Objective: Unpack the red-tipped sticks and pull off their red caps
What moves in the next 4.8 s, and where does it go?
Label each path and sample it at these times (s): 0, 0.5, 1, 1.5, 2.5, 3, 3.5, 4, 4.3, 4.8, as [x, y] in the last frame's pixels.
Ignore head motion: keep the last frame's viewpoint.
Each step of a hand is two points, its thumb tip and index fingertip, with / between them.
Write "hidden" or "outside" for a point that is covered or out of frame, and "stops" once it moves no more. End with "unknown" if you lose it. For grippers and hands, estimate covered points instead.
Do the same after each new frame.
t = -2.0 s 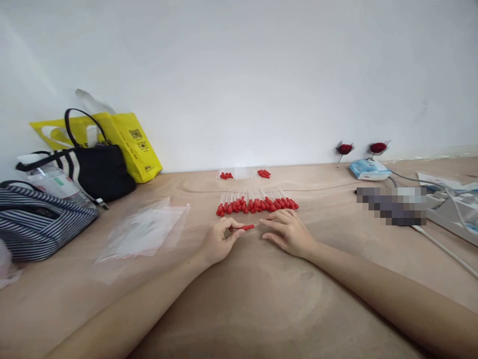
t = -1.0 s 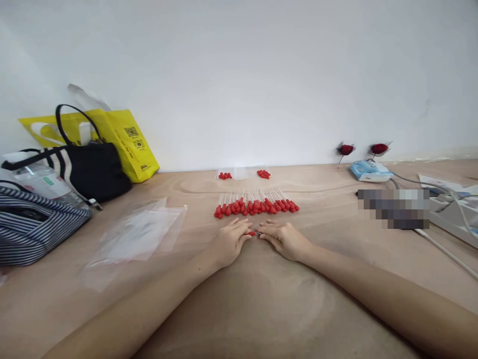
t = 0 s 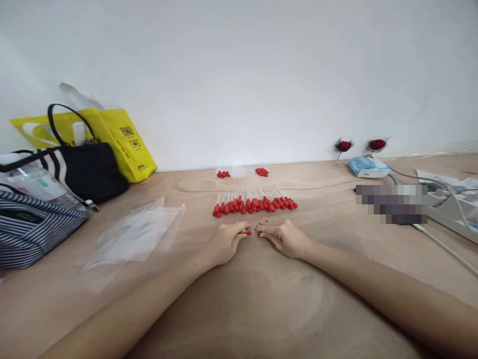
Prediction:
red rubber cap: [247, 232] [239, 234] [223, 230] [233, 230] stops
clear glass stick: [255, 232] [267, 225] [279, 219] [270, 224] [274, 226] [274, 226] [274, 226] [274, 226] [274, 226] hidden
red rubber cap: hidden hidden hidden hidden [243, 236] [245, 248] [249, 254] [248, 257] [248, 259] [220, 234]
clear glass stick: hidden hidden hidden hidden [257, 231] [260, 244] [256, 252] [257, 255] [258, 256] [264, 222]
left hand: [244, 233]/[248, 238] [238, 235]/[242, 227] [228, 231]/[228, 226] [228, 226]/[232, 221] [238, 237]/[243, 231] [241, 253]/[248, 245] [248, 257]/[258, 249] [246, 258]/[255, 255] [245, 260]/[255, 258] [225, 234]/[228, 228]
right hand: [263, 234]/[255, 235] [274, 228]/[263, 221] [288, 225]/[281, 228] [274, 230]/[267, 232] [274, 235]/[268, 217] [267, 248]/[257, 242] [261, 258]/[251, 250] [263, 259]/[256, 258] [265, 261]/[256, 259] [276, 233]/[264, 222]

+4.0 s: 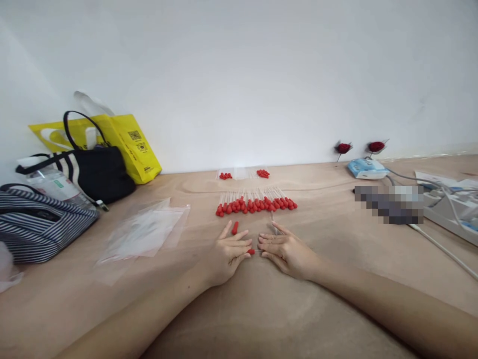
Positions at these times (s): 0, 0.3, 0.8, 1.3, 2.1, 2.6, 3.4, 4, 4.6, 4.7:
red rubber cap: [250, 252] [250, 254] [224, 230] [230, 231] stops
clear glass stick: [258, 251] [260, 253] [265, 221] [262, 231] [264, 230] [260, 231] [264, 226] stops
red rubber cap: hidden hidden hidden hidden hidden hidden [283, 205] [274, 227] [260, 245] [259, 246]
clear glass stick: hidden hidden hidden hidden hidden hidden hidden [259, 226] [253, 246] [253, 247]
left hand: [248, 255]/[256, 252] [247, 256]/[257, 254] [228, 232]/[231, 226] [234, 223]/[230, 223] [233, 228]/[233, 227] [272, 248]/[264, 222] [266, 243]/[262, 240] [256, 232]/[258, 223] [253, 245]/[250, 248] [253, 246]/[248, 251]
right hand: [264, 255]/[257, 255] [266, 257]/[257, 255] [276, 231]/[265, 220] [266, 228]/[262, 229] [270, 224]/[274, 220] [267, 219]/[266, 219] [278, 205]/[277, 208] [280, 230]/[274, 226] [259, 247]/[258, 244] [261, 247]/[260, 246]

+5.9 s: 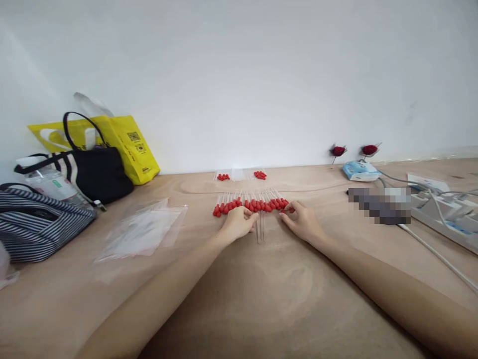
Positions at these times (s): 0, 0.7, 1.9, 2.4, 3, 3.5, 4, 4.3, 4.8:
red rubber cap: hidden [278, 205] [267, 253] [268, 251] [269, 258] [260, 255] [265, 254] [277, 222] [279, 215]
clear glass stick: hidden hidden [252, 254] [252, 255] [257, 259] [255, 255] [250, 252] [250, 235] [250, 232]
left hand: [258, 218]/[253, 220] [263, 242]/[261, 238] [244, 254]/[246, 257] [245, 256]/[247, 259] [252, 261]/[257, 252] [253, 259]/[261, 256] [246, 255]/[252, 253] [248, 235]/[248, 241] [251, 220]/[249, 225]
right hand: [283, 214]/[285, 213] [275, 209]/[272, 205] [275, 230]/[277, 233] [268, 224]/[274, 230] [268, 267]/[261, 249] [264, 258]/[258, 253] [269, 255]/[265, 254] [277, 226]/[275, 223] [277, 216]/[279, 217]

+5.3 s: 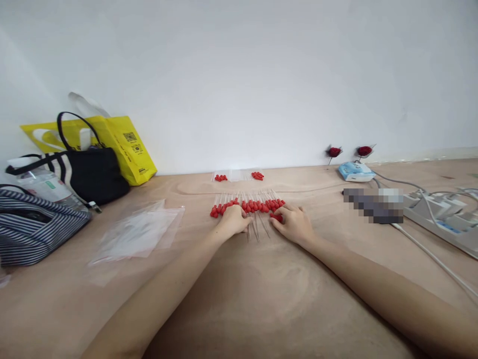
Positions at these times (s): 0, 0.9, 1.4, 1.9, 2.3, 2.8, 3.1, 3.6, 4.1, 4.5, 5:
red rubber cap: hidden [271, 206] [266, 255] [256, 260] [256, 262] [256, 264] [258, 265] [261, 269] [287, 215] [286, 213] hidden
clear glass stick: hidden hidden [251, 258] [250, 261] [250, 262] [250, 264] [250, 265] [253, 269] [238, 226] [242, 236] [246, 230]
left hand: [252, 220]/[249, 226] [243, 251]/[248, 250] [244, 260]/[243, 241] [249, 266]/[259, 259] [249, 266]/[258, 260] [247, 268]/[254, 265] [248, 269]/[254, 266] [247, 272]/[255, 268] [239, 224]/[241, 232] [243, 225]/[243, 226] [246, 218]/[244, 225]
right hand: [272, 218]/[276, 218] [269, 205]/[269, 208] [276, 255]/[268, 254] [256, 264]/[252, 257] [259, 264]/[250, 261] [262, 267]/[256, 267] [263, 267]/[259, 268] [269, 272]/[263, 273] [288, 219]/[280, 213] [283, 217]/[286, 218] [271, 204]/[275, 204]

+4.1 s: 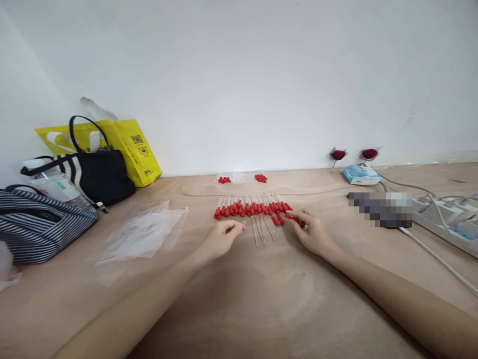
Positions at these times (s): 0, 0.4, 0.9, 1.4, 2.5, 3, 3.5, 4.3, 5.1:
clear glass stick: [243, 228] [246, 238] [250, 232] [252, 232] [252, 232] [252, 232] [252, 232] [252, 232] hidden
red rubber cap: hidden hidden [281, 206] [282, 207] [262, 260] [264, 262] [265, 264] [299, 215] hidden
clear glass stick: hidden hidden hidden hidden [255, 261] [256, 263] [255, 263] [246, 226] [248, 235]
left hand: [243, 226]/[245, 234] [247, 227]/[246, 228] [250, 220]/[248, 227] [235, 235]/[238, 231] [254, 266]/[259, 256] [255, 267]/[262, 261] [254, 269]/[260, 265] [246, 228]/[244, 235] [251, 220]/[248, 221]
right hand: [292, 222]/[285, 216] [287, 220]/[290, 220] [275, 207]/[279, 206] [276, 205]/[277, 206] [263, 262]/[259, 259] [265, 262]/[264, 262] [268, 265]/[267, 266] [296, 218]/[294, 214] [278, 208]/[281, 208]

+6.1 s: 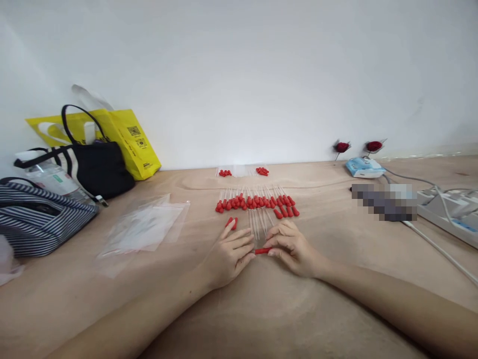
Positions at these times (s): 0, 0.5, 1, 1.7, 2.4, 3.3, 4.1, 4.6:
red rubber cap: [262, 251] [260, 254] [262, 254] [298, 212] [294, 218] stops
clear glass stick: [252, 251] [254, 254] [254, 254] [241, 230] [247, 224] stops
red rubber cap: hidden hidden hidden hidden [286, 200] [273, 244] [263, 254] [263, 255]
clear glass stick: hidden hidden hidden hidden [281, 192] [257, 242] [257, 253] [257, 255]
left hand: [252, 256]/[258, 248] [254, 255]/[259, 252] [253, 257]/[258, 256] [248, 215]/[244, 217] [237, 219]/[239, 216] [241, 244]/[244, 224] [257, 257]/[263, 250] [256, 258]/[259, 259]
right hand: [270, 252]/[265, 250] [261, 253]/[259, 252] [265, 254]/[265, 256] [295, 216]/[294, 215] [287, 197]/[291, 199] [279, 238]/[281, 239] [265, 255]/[261, 249] [269, 257]/[268, 258]

